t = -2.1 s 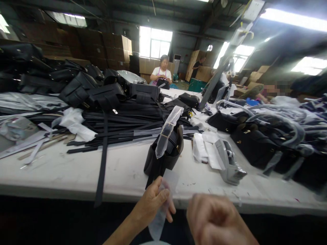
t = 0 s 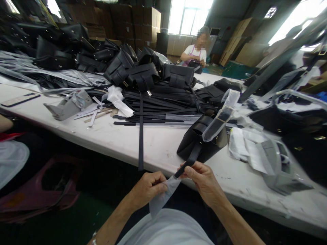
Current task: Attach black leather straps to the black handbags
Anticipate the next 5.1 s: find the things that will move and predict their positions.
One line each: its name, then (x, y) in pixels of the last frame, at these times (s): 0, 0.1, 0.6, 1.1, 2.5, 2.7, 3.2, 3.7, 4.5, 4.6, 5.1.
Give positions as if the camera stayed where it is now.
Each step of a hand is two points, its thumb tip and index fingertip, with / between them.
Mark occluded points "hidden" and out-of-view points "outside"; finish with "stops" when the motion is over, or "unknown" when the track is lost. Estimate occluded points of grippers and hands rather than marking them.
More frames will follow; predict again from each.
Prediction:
black handbag with wrapped handle: (203, 140) (203, 140) (204, 138) (204, 138) (205, 138) (206, 137) (207, 133) (206, 132) (206, 136) (206, 134) (209, 135)
translucent plastic sleeve: (163, 195) (163, 195) (163, 192) (160, 185) (172, 181) (182, 167) (187, 161) (185, 163) (187, 156) (190, 152) (196, 148)
left hand: (166, 187)/(165, 190) (166, 187)/(165, 190) (168, 180)/(168, 185) (165, 175)/(160, 180) (178, 167)/(175, 172) (187, 156)/(183, 160) (196, 140)/(193, 143) (192, 142)/(189, 147) (195, 143)/(189, 148) (194, 144)/(189, 147) (194, 150)/(198, 151)
right hand: (185, 168)/(181, 168) (184, 169)/(181, 168) (183, 171)/(180, 172) (184, 164)/(182, 162) (185, 169)/(180, 162) (192, 165)/(186, 162) (200, 145)/(196, 153) (197, 143)/(197, 152) (196, 142)/(195, 148) (195, 142)/(195, 148) (196, 139)/(196, 147)

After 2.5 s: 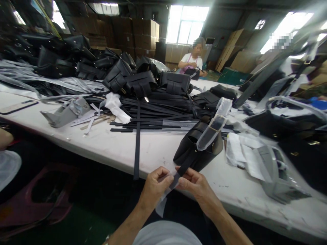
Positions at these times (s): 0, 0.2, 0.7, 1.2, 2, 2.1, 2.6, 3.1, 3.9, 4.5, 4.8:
black handbag with wrapped handle: (199, 146) (200, 145) (201, 140) (200, 140) (200, 144) (200, 142) (202, 142) (203, 141) (202, 147) stops
translucent plastic sleeve: (167, 191) (178, 176) (182, 169) (180, 171) (183, 164) (186, 160) (192, 156) (188, 165) stops
piece of clear tape: hidden hidden hidden hidden hidden hidden hidden hidden hidden (292, 178) (310, 190)
left hand: (173, 176)/(170, 181) (182, 164)/(179, 168) (191, 148)/(188, 151) (187, 150)/(185, 155) (190, 151)/(184, 156) (189, 151)/(185, 155) (188, 158)/(193, 159) unknown
right hand: (179, 179)/(175, 171) (187, 174)/(181, 170) (194, 153)/(191, 161) (192, 150)/(192, 160) (192, 149)/(191, 155) (191, 150)/(191, 155) (191, 146)/(192, 155) (193, 147)/(193, 157) (230, 153)/(223, 160) (294, 172)/(291, 175) (309, 182)/(305, 190)

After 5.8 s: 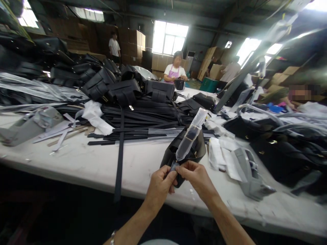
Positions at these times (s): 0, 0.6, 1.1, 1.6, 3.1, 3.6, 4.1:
black handbag with wrapped handle: (184, 151) (183, 151) (182, 152) (182, 154) (185, 157) (181, 162) (185, 158)
translucent plastic sleeve: (172, 174) (167, 204) (167, 198) (176, 174) (163, 172) (165, 178) (165, 178)
left hand: (177, 171)/(175, 179) (177, 172)/(178, 184) (176, 171)/(176, 183) (175, 177)/(174, 188) (169, 170)/(166, 180) unknown
right hand: (177, 167)/(181, 174) (175, 170)/(179, 175) (182, 175)/(179, 179) (178, 171)/(178, 182) (207, 133)/(206, 128) (190, 127)/(191, 127) (222, 171)/(213, 166)

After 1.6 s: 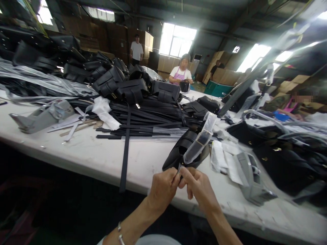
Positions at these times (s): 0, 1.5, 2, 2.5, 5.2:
black handbag with wrapped handle: (187, 151) (189, 155) (184, 160) (189, 156) (197, 165)
translucent plastic sleeve: (179, 171) (166, 169) (167, 174) (167, 174) hidden
left hand: (179, 173)/(178, 184) (173, 166)/(170, 175) unknown
right hand: (183, 167)/(181, 178) (212, 135)/(211, 130) (194, 128)/(195, 128) (225, 171)/(216, 166) (209, 219)/(204, 205)

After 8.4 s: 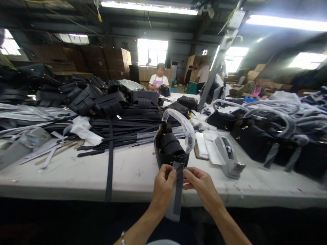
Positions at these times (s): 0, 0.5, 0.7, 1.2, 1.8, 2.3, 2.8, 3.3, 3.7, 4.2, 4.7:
black handbag with wrapped handle: (172, 150) (169, 147) (168, 147) (167, 150) (167, 153) (167, 153) (166, 153) (167, 151) (164, 151) stops
translucent plastic sleeve: (175, 192) (173, 197) (174, 198) (175, 197) (170, 179) (170, 173) (168, 185) (171, 180) (166, 194) (167, 204) (169, 206)
piece of clear tape: hidden hidden hidden hidden hidden (235, 156) (240, 175) (173, 178) (172, 173) stops
left hand: (176, 169)/(175, 172) (172, 168)/(174, 176) (174, 172)/(177, 173) (174, 179)/(177, 177) (175, 169)/(171, 179) (175, 169)/(171, 180) (175, 171)/(171, 179) (173, 173)/(171, 183) (170, 174)/(171, 184) (170, 174)/(173, 186) (173, 176)/(176, 187)
right hand: (184, 170)/(180, 173) (175, 163)/(179, 171) (174, 162)/(179, 170) (173, 163)/(177, 171) (222, 151)/(219, 159) (234, 151)/(234, 151) (242, 168)/(243, 175) (177, 176)/(179, 181) (173, 173)/(176, 176) (170, 173)/(177, 177) (172, 174)/(173, 181)

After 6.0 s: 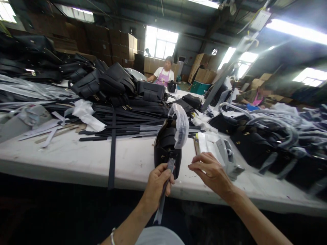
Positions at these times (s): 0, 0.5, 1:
translucent plastic sleeve: (163, 192) (173, 175) (169, 196)
right hand: (192, 168)/(189, 171) (179, 171)/(181, 177) (178, 170)/(182, 178)

